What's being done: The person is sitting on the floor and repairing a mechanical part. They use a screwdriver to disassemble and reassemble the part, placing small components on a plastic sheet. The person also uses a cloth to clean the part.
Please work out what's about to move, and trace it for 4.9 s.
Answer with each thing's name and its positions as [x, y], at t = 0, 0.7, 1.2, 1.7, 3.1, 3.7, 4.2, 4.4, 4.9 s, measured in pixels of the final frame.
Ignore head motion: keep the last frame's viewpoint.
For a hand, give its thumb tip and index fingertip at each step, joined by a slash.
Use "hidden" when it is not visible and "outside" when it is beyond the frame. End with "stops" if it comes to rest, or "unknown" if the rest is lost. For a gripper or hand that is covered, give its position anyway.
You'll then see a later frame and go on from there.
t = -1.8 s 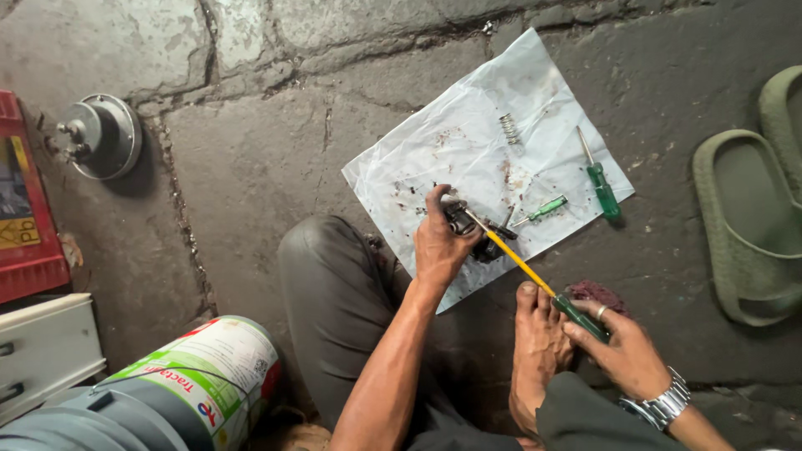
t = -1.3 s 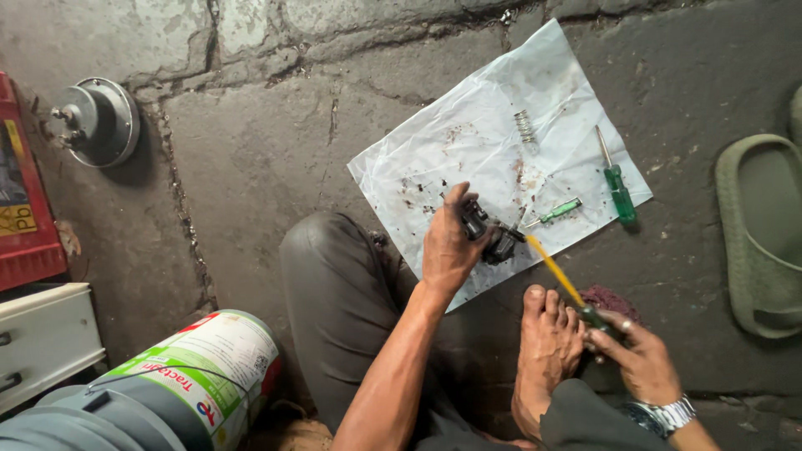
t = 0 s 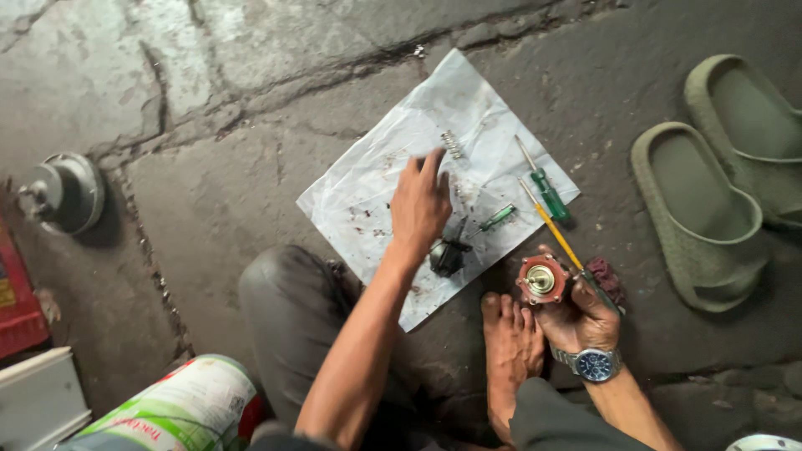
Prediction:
dark metal pump body with lever: [446, 256] [446, 256] [446, 256] [446, 256] [460, 290] [448, 277] [437, 276] [433, 279] [378, 280]
round pump head with red diaphragm: [543, 279] [547, 275] [538, 285] [546, 282] [548, 301] [522, 289] [498, 284] [490, 289] [412, 287]
metal coil spring: [452, 144] [480, 270] [496, 287] [523, 277] [512, 296] [471, 284] [458, 281] [452, 285] hidden
left hand: [446, 172]/[444, 145] [491, 281]/[493, 262] [509, 298]/[509, 276] [509, 284]/[491, 240] [452, 279]/[456, 242] [449, 282]/[436, 242] [422, 265]/[424, 243] [411, 264]/[422, 248] [369, 259]/[367, 254]
right hand: [584, 283]/[546, 253] [579, 283]/[559, 240] [550, 303]/[542, 255] [594, 288]/[542, 253] [587, 309]/[551, 261] [517, 315]/[528, 260] [488, 317]/[506, 256] [479, 323]/[496, 260] [411, 317]/[415, 259]

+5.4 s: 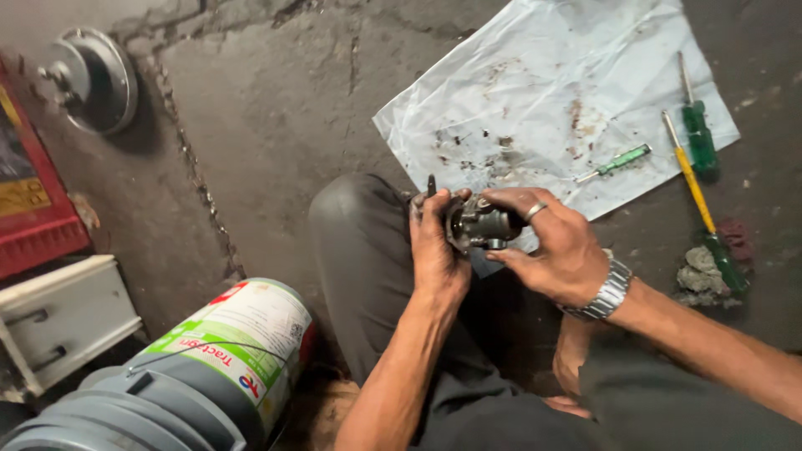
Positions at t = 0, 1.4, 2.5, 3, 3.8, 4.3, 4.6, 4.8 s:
dark metal pump body with lever: [451, 220] [440, 220] [432, 224] [432, 215] [449, 194] [454, 191] [447, 191] [444, 192]
round pump head with red diaphragm: [485, 224] [472, 228] [458, 234] [459, 230] [472, 213] [480, 218] [475, 218] [473, 221]
left hand: [442, 195]/[440, 194] [441, 197]/[438, 202] [428, 195]/[434, 198] [428, 198]/[436, 193] [504, 234]/[416, 165] [511, 241]/[418, 158] [507, 241]/[413, 157] [505, 242]/[408, 161]
right hand: [493, 257]/[489, 194] [496, 251]/[454, 210] [485, 260]/[439, 216] [465, 259]/[429, 208] [498, 247]/[475, 178] [517, 251]/[479, 197] [507, 247]/[478, 197] [509, 252]/[474, 202]

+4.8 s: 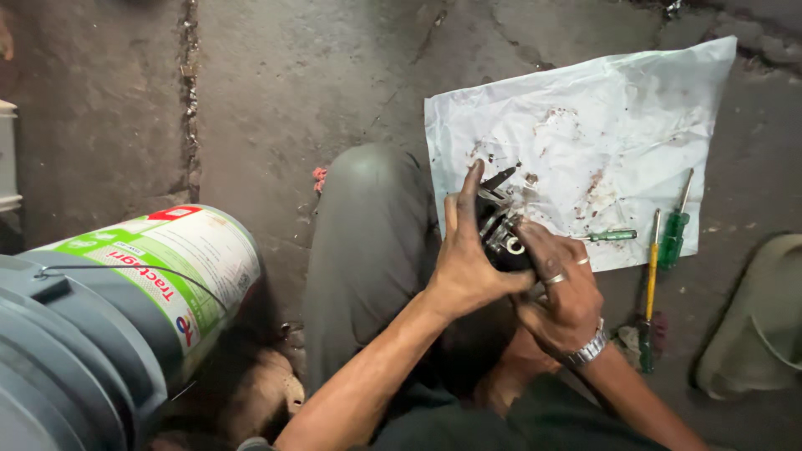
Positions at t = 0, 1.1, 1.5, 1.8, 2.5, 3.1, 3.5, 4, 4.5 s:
long yellow-shaft screwdriver with green handle: [650, 292] [650, 292] [650, 292] [650, 292] [650, 292] [659, 297] [636, 336] [577, 333] [586, 333]
dark metal pump body with lever: [493, 207] [494, 205] [492, 206] [495, 206] [522, 214] [531, 222] stops
round pump head with red diaphragm: [509, 244] [508, 243] [505, 244] [507, 243] [530, 243] [538, 250] stops
left hand: [529, 275]/[473, 162] [529, 274]/[487, 164] [531, 272]/[484, 166] [532, 275]/[482, 166] [545, 263]/[512, 178] [543, 271]/[532, 192] stops
right hand: [522, 284]/[526, 230] [516, 275]/[527, 225] [515, 282]/[520, 227] [517, 274]/[521, 225] [661, 335]/[718, 335] [650, 345]/[685, 332] [662, 395]/[680, 367] [607, 385]/[614, 355] [616, 385]/[626, 351]

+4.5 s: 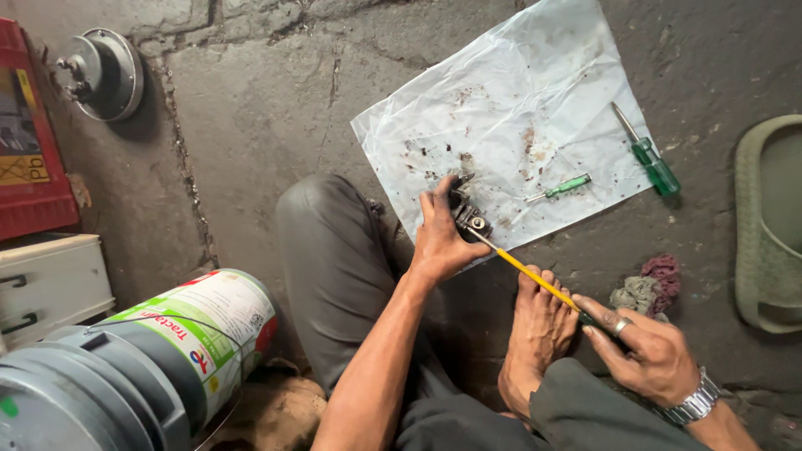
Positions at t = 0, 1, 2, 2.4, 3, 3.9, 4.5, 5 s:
long yellow-shaft screwdriver with green handle: [551, 289] [557, 289] [563, 278] [563, 284] [556, 290] [566, 280] [567, 273] [563, 280]
right hand: [590, 333]/[582, 294] [597, 327]/[582, 294] [626, 322]/[579, 277] [612, 314]/[592, 285] [598, 304]/[590, 310] [593, 315]/[596, 276] [604, 304]/[591, 261] [613, 316]/[598, 277]

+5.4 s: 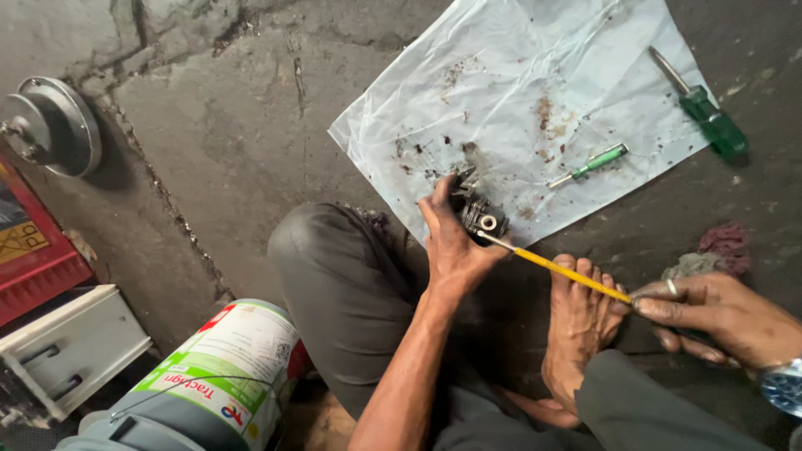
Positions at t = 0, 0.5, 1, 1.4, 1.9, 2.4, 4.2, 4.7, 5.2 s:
right hand: [649, 297]/[638, 285] [648, 321]/[643, 280] [654, 321]/[651, 265] [638, 286]/[650, 306] [642, 293]/[636, 283] [652, 314]/[638, 262] unknown

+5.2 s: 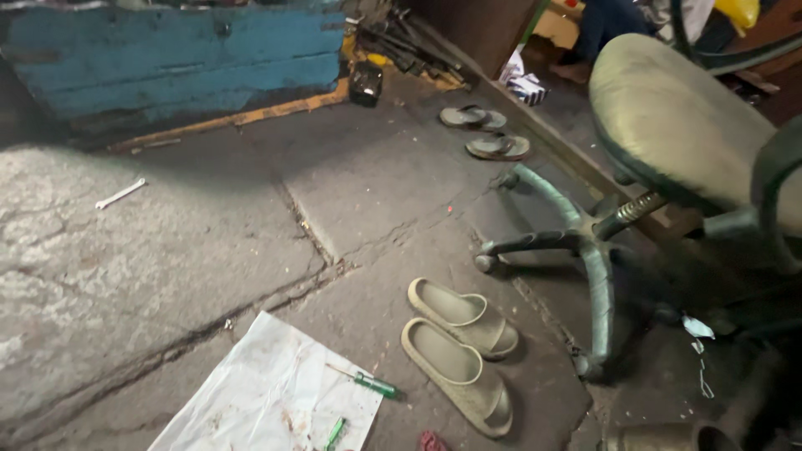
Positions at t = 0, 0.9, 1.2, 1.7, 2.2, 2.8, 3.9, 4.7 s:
long yellow-shaft screwdriver with green handle: hidden [333, 404] [340, 408] [322, 416] outside outside outside outside
left hand: [309, 394]/[301, 393] outside outside outside outside stops

